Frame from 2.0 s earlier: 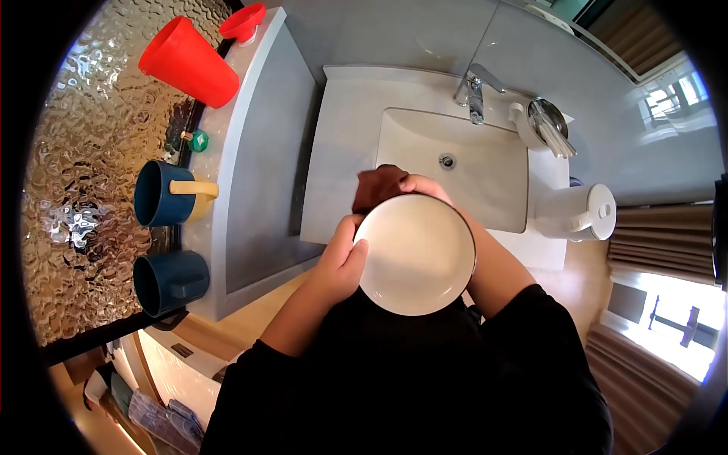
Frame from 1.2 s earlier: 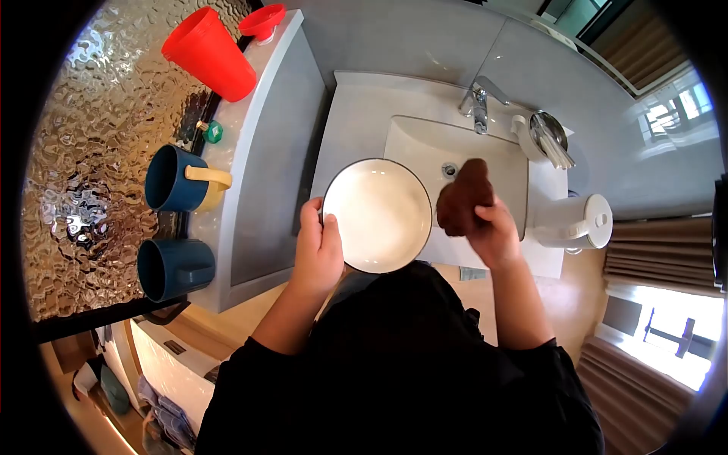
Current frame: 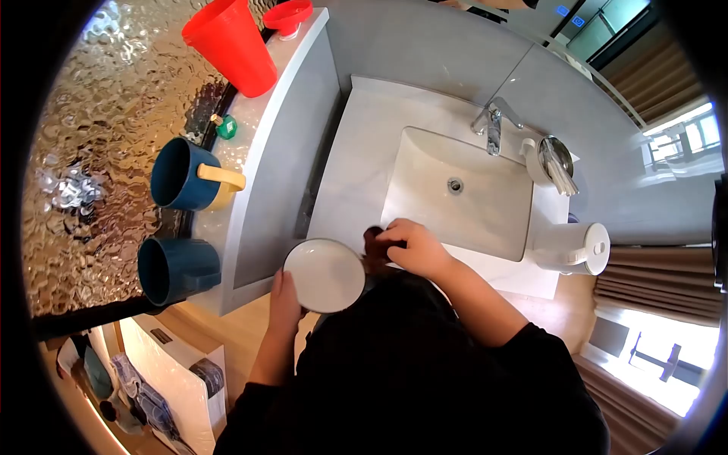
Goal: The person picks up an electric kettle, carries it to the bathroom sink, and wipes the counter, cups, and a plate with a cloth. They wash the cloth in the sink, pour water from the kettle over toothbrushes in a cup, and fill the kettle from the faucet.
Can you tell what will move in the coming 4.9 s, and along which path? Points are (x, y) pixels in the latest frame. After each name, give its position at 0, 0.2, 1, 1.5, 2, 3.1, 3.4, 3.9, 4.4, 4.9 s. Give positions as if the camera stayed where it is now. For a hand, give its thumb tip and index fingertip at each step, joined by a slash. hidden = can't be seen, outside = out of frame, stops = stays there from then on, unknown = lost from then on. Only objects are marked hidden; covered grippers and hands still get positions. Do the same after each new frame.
white dish with dark rim: (324, 275) (312, 290) (313, 286) (314, 278) (318, 268) (330, 269) (343, 266) (364, 264) stops
brown cloth: (377, 248) (366, 233) (384, 133) (435, 158) (437, 108) (468, 122) (467, 133) (518, 144) (512, 145) (509, 148)
left hand: (286, 270)/(297, 266) (275, 287)/(286, 282) (273, 284)/(282, 283) (277, 278)/(283, 276) (283, 262)/(287, 261) (293, 263)/(295, 262) (306, 258)/(308, 256) (330, 255)/(330, 254) (331, 260)/(334, 259) (335, 254)/(338, 255)
right hand: (389, 253)/(375, 243) (364, 251)/(351, 237) (382, 142)/(382, 135) (437, 140)/(441, 139) (407, 118)/(422, 99) (454, 134)/(463, 121) (460, 144)/(465, 134) (501, 155)/(517, 144) (497, 150)/(511, 138) (492, 139)/(491, 128)

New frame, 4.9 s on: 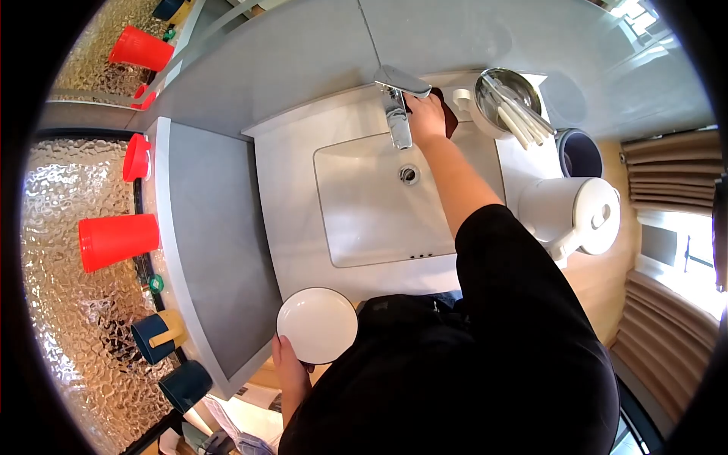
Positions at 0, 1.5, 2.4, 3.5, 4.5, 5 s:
white dish with dark rim: (317, 325) (289, 337) (297, 330) (313, 325) (296, 335) (293, 337)
brown cloth: (441, 111) (357, 114) (393, 128) (410, 111) (360, 151) (329, 126)
left hand: (280, 335)/(289, 327) (263, 349)/(272, 340) (268, 341)/(277, 333) (276, 337)/(285, 327) (268, 345)/(279, 340) (266, 351)/(278, 344)
right hand: (414, 112)/(407, 99) (337, 136)/(334, 115) (403, 147)/(394, 128) (403, 130)/(401, 116) (360, 134)/(347, 117) (325, 134)/(317, 119)

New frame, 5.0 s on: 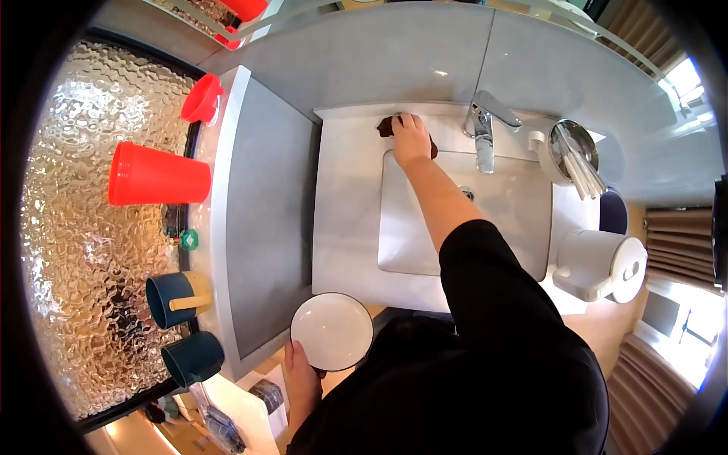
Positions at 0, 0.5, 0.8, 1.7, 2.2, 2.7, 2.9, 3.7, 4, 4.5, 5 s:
white dish with dark rim: (332, 331) (329, 333) (331, 318) (340, 208) (342, 183) (344, 161) stops
brown cloth: (400, 131) (428, 211) (433, 215) (433, 215) (433, 215) (433, 215) (433, 215) (457, 202) (457, 201) (463, 201) (447, 214)
left hand: (294, 340)/(306, 335) (292, 340)/(304, 335) (299, 330)/(306, 319) (323, 233)/(319, 224) (332, 211)/(325, 203) (340, 230)/(320, 217) (330, 249)/(307, 239) (333, 252)/(308, 245) (333, 252)/(308, 245) (376, 245)/(362, 226) (450, 186)/(465, 198)
right hand: (401, 137)/(397, 121) (433, 214)/(429, 205) (483, 207)/(484, 214) (518, 314)/(509, 314) (527, 332)/(518, 330) (531, 137)/(520, 134) (534, 104)/(519, 104) (453, 205)/(462, 189) (465, 219)/(462, 192) (464, 186)/(467, 190) (450, 229)/(459, 223)

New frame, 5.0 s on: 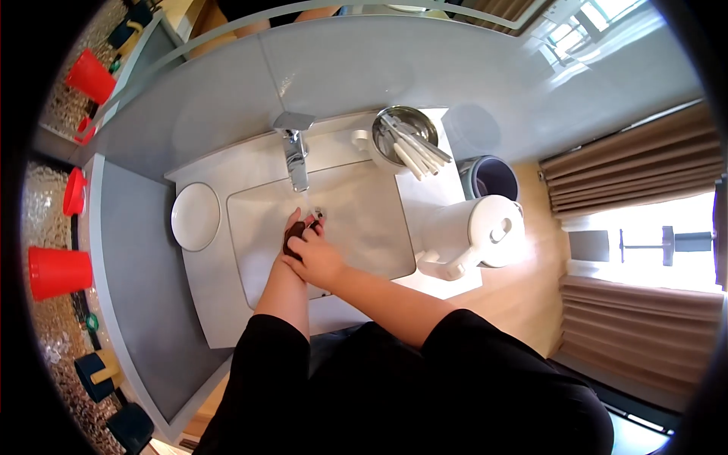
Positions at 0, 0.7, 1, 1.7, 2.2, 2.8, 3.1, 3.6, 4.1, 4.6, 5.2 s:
brown cloth: (295, 239) (302, 233) (304, 233) (311, 231) (298, 245) (308, 237) (313, 234) (313, 241) (304, 245) (294, 240) (301, 234)
left hand: (295, 211)/(312, 217) (287, 213)/(301, 218) (304, 216)/(315, 221) (291, 229)/(293, 230) (283, 220)/(301, 224) (300, 219)/(313, 223) (310, 220)/(315, 237) (314, 261)/(309, 233) (309, 262)/(291, 249) (300, 245)/(291, 235) (301, 223)/(301, 232)
right hand: (290, 253)/(298, 245) (307, 227)/(305, 224) (298, 230)/(304, 229) (316, 241)/(314, 229) (302, 243)/(294, 234) (305, 215)/(308, 227) (321, 221)/(321, 227) (303, 226)/(308, 230) (313, 178)/(314, 153) (338, 188)/(342, 172) (294, 242)/(284, 242)

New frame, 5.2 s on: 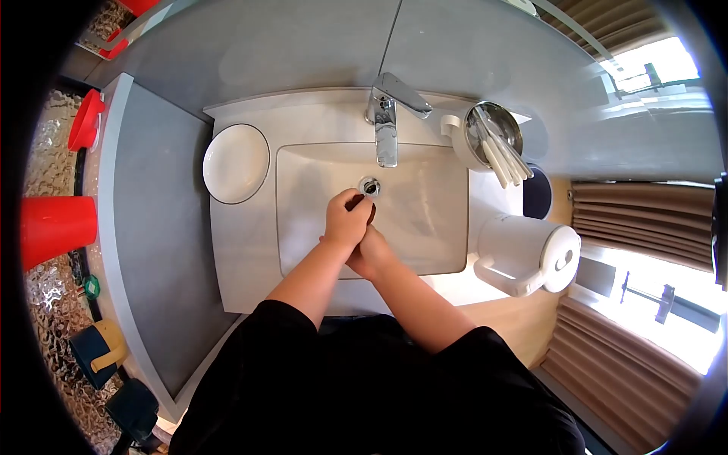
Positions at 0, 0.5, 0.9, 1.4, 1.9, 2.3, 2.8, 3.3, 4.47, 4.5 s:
brown cloth: (362, 208) (356, 219) (364, 230) (351, 209) (372, 229) (358, 240) (353, 242) hidden (359, 238) (359, 238)
left hand: (370, 199)/(366, 209) (367, 208)/(351, 206) (367, 250)/(360, 220) (348, 212)/(364, 201) (357, 253)/(373, 219) (350, 248)/(350, 243) (350, 258)/(353, 248) (357, 252)/(366, 241) (366, 256)/(366, 259) (365, 256)/(365, 259)
right hand: (353, 216)/(338, 213) (370, 215)/(360, 217) (368, 210)/(375, 213) (355, 222)/(364, 200) (365, 239)/(376, 245) (364, 254)/(369, 252) (361, 252)/(365, 247) (361, 269)/(375, 256) (367, 237)/(373, 238) (368, 237)/(373, 239)

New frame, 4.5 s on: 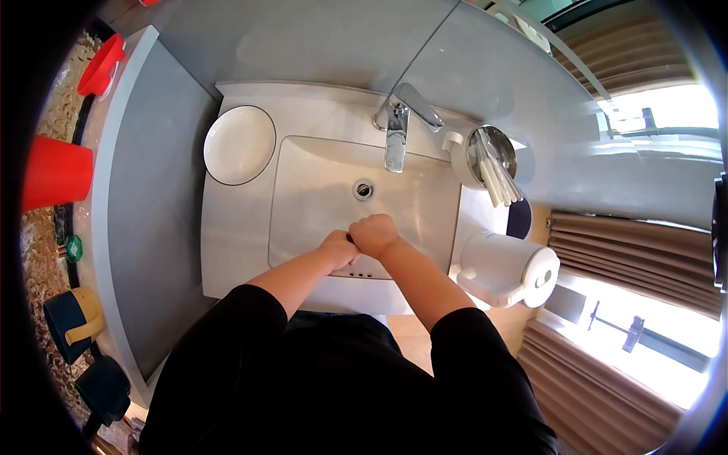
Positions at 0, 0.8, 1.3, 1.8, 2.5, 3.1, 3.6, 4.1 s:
brown cloth: (350, 238) (336, 244) (327, 257) (330, 256) (340, 258) (341, 269) (338, 267) (330, 268)
white steel-lined mug: (486, 157) (486, 157) (487, 159) (477, 163) (414, 200) (383, 206) (373, 209) (362, 216)
bunch of white-handled utensils: (496, 174) (496, 174) (497, 174) (489, 178) (428, 216) (399, 218) (389, 219) (371, 218)
left hand: (355, 256)/(355, 258) (338, 226)/(342, 238) (329, 240)/(335, 250) (327, 243)/(330, 247) (347, 234)/(350, 210) (359, 227)/(346, 243) (348, 228)/(341, 242) (339, 231)/(332, 246)
right hand: (358, 238)/(363, 240) (481, 175)/(459, 180) (477, 170)/(473, 167) (468, 180)/(466, 175) (408, 234)/(413, 222) (384, 240)/(392, 224) (374, 244)/(377, 230) (399, 248)/(402, 198)

